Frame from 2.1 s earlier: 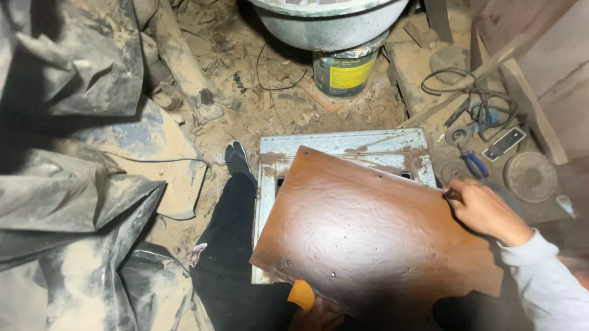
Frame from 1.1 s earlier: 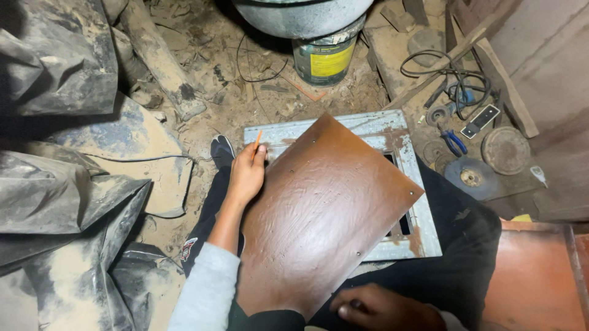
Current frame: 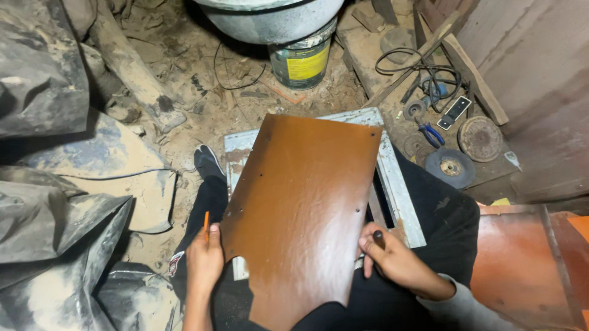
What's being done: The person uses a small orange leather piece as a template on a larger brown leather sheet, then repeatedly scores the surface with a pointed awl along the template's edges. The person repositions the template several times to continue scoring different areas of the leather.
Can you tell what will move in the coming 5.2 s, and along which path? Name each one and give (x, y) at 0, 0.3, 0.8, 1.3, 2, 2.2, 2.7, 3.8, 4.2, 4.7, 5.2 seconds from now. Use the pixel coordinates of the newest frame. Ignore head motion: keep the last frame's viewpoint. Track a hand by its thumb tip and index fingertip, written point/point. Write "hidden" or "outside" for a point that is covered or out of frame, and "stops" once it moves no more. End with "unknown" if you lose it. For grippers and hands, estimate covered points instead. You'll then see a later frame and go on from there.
large brown leather sheet: (304, 213) (312, 211) (347, 191) (356, 197) (341, 198) (345, 196) (350, 209) (351, 208) (349, 210) (367, 218) (370, 218)
small orange leather template: (206, 222) (216, 229) (285, 259) (265, 226) (252, 178) (267, 176) (278, 211) (304, 215) (311, 213) (327, 228) (285, 214)
wooden-handled awl: (378, 238) (393, 222) (422, 160) (362, 134) (392, 198) (413, 201) (409, 216) (317, 245) (316, 238) (337, 219) (296, 206)
left hand: (213, 225)/(214, 225) (222, 231)/(226, 234) (290, 260)/(303, 269) (256, 237)/(255, 213) (248, 189)/(242, 183) (261, 185)/(249, 169) (272, 221)/(255, 199) (266, 192)/(245, 168) (250, 200)/(245, 186) (274, 217)/(264, 200) (268, 220)/(266, 202)
right hand: (361, 238)/(360, 247) (376, 224)/(374, 229) (411, 165)/(409, 165) (370, 133)/(354, 123) (386, 189)/(386, 183) (410, 196)/(409, 179) (408, 211)/(405, 197) (318, 240)/(304, 211) (322, 230)/(317, 204) (334, 221)/(336, 218) (290, 202)/(296, 202)

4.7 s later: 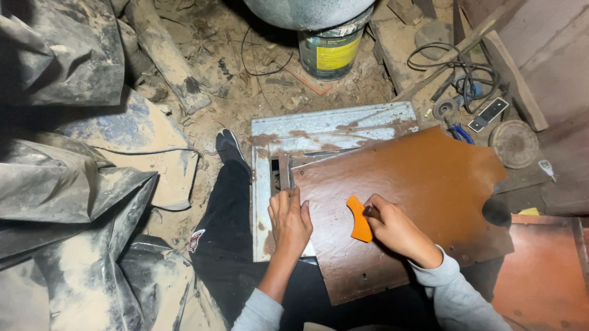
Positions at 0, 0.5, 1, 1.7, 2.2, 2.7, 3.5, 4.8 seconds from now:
small orange leather template: (359, 220) (317, 202) (313, 203) (305, 195) (307, 195) (304, 196) (305, 198) (306, 192)
wooden-handled awl: (370, 211) (330, 195) (356, 199) (323, 206) (324, 206) (323, 206) (325, 208) (325, 202)
left hand: (306, 204)/(297, 187) (300, 206)/(299, 188) (296, 205)/(290, 185) (295, 198)/(291, 183) stops
right hand: (367, 213)/(369, 210) (324, 190)/(329, 191) (336, 189)/(334, 187) (310, 218)/(311, 205) (310, 217)/(311, 206) (310, 218)/(310, 208) (312, 219)/(311, 208) (312, 213)/(312, 204)

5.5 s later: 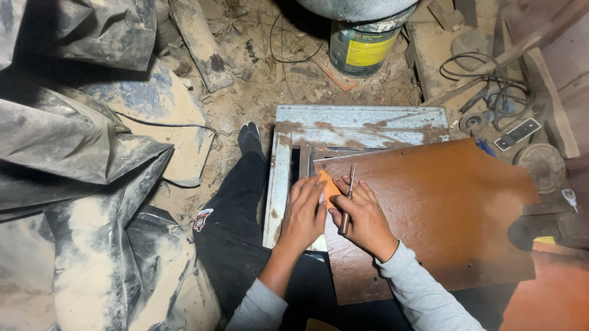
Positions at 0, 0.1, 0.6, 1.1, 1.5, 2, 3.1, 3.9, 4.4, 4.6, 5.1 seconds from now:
wooden-handled awl: (348, 202) (348, 202) (362, 177) (361, 174) (356, 166) (356, 170) (368, 234) (359, 228) (359, 225) stops
right hand: (332, 211)/(334, 201) (333, 211)/(335, 201) (349, 170)/(346, 170) (347, 167)/(343, 172) (339, 163)/(344, 167) (339, 165)/(341, 168) (356, 219)/(357, 225) (341, 220)/(337, 219) stops

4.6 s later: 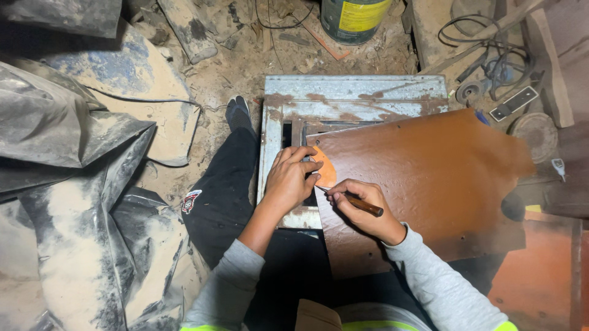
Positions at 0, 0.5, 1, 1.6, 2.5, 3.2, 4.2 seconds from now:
small orange leather template: (326, 168) (326, 168) (325, 168) (313, 151) (311, 151) (315, 155) (317, 169)
wooden-handled awl: (355, 201) (354, 200) (409, 185) (329, 113) (307, 108) (345, 96) (321, 142)
left hand: (317, 177)/(320, 166) (320, 179)/(320, 167) (315, 182)/(320, 170) (339, 174)/(328, 163) (340, 171)/(331, 163) (321, 177)/(318, 166) (324, 179)/(294, 147)
right hand: (336, 196)/(331, 195) (336, 196)/(331, 192) (380, 176)/(377, 177) (318, 122)/(320, 121) (295, 119)/(305, 121) (333, 107)/(337, 112) (311, 149)/(314, 154)

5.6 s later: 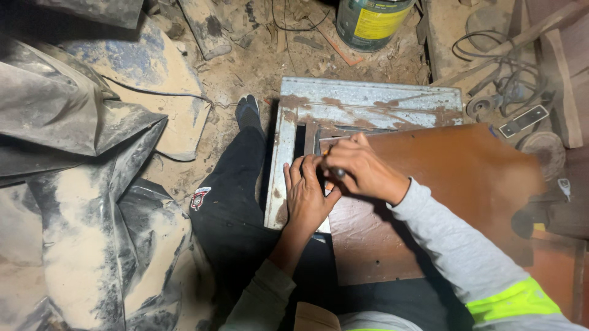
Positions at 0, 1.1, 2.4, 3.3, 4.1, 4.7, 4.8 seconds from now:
small orange leather template: (330, 180) (343, 173) (347, 173) (325, 199) (358, 173) stops
wooden-handled awl: (336, 173) (376, 157) (424, 220) (538, 197) (536, 205) (419, 198) (416, 201)
left hand: (341, 189)/(315, 155) (346, 187)/(336, 165) (359, 186)/(340, 165) (313, 196)/(321, 183) (320, 178)/(319, 162) (317, 211)/(323, 190) (314, 218)/(324, 196)
right hand: (333, 171)/(330, 172) (363, 156)/(357, 154) (413, 208)/(404, 204) (542, 182)/(541, 177) (540, 204)/(535, 199) (403, 197)/(402, 188) (401, 202)/(400, 192)

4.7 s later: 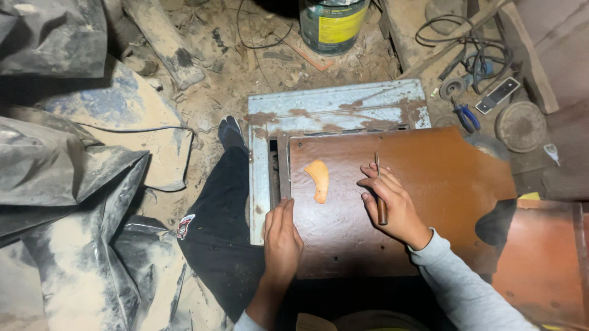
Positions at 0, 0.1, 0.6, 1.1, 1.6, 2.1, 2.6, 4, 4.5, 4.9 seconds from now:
large brown leather sheet: (396, 202) (396, 203) (400, 222) (398, 216) stops
wooden-handled awl: (380, 194) (378, 197) (355, 217) (337, 195) stops
left hand: (288, 222)/(291, 200) (288, 229)/(294, 206) (283, 212)/(292, 198) (290, 174)/(299, 164) (290, 178)/(302, 170) (287, 177)/(298, 168) (284, 174)/(292, 163) (287, 181)/(302, 171) stops
right hand: (365, 195)/(363, 187) (365, 201)/(363, 191) (341, 227)/(337, 205) (321, 209)/(324, 191) (325, 206)/(326, 189) (324, 205)/(324, 187) stops

